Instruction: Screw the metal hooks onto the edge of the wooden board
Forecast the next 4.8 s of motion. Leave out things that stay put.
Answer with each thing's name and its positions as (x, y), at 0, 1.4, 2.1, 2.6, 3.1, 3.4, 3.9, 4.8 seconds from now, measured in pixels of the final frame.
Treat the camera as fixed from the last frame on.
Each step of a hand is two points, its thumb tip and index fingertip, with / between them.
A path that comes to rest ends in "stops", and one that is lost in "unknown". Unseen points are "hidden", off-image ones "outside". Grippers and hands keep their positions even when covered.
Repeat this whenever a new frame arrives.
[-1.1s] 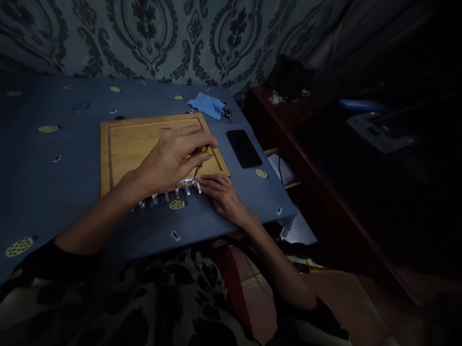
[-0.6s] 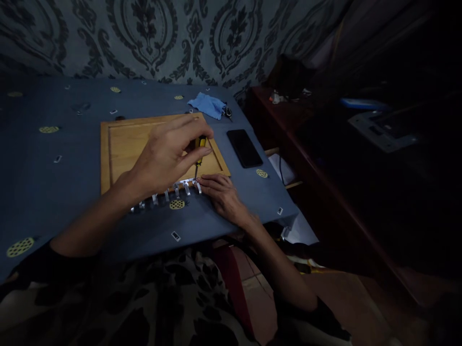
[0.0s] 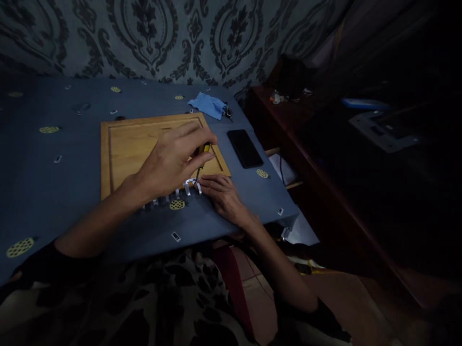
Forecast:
left hand: (212, 152)/(216, 147) (209, 152)/(218, 146) (210, 154)/(215, 148) (207, 154)/(218, 151) (207, 148)/(214, 145) (209, 151)/(211, 146) (210, 152)/(210, 150) (208, 157)/(212, 157)

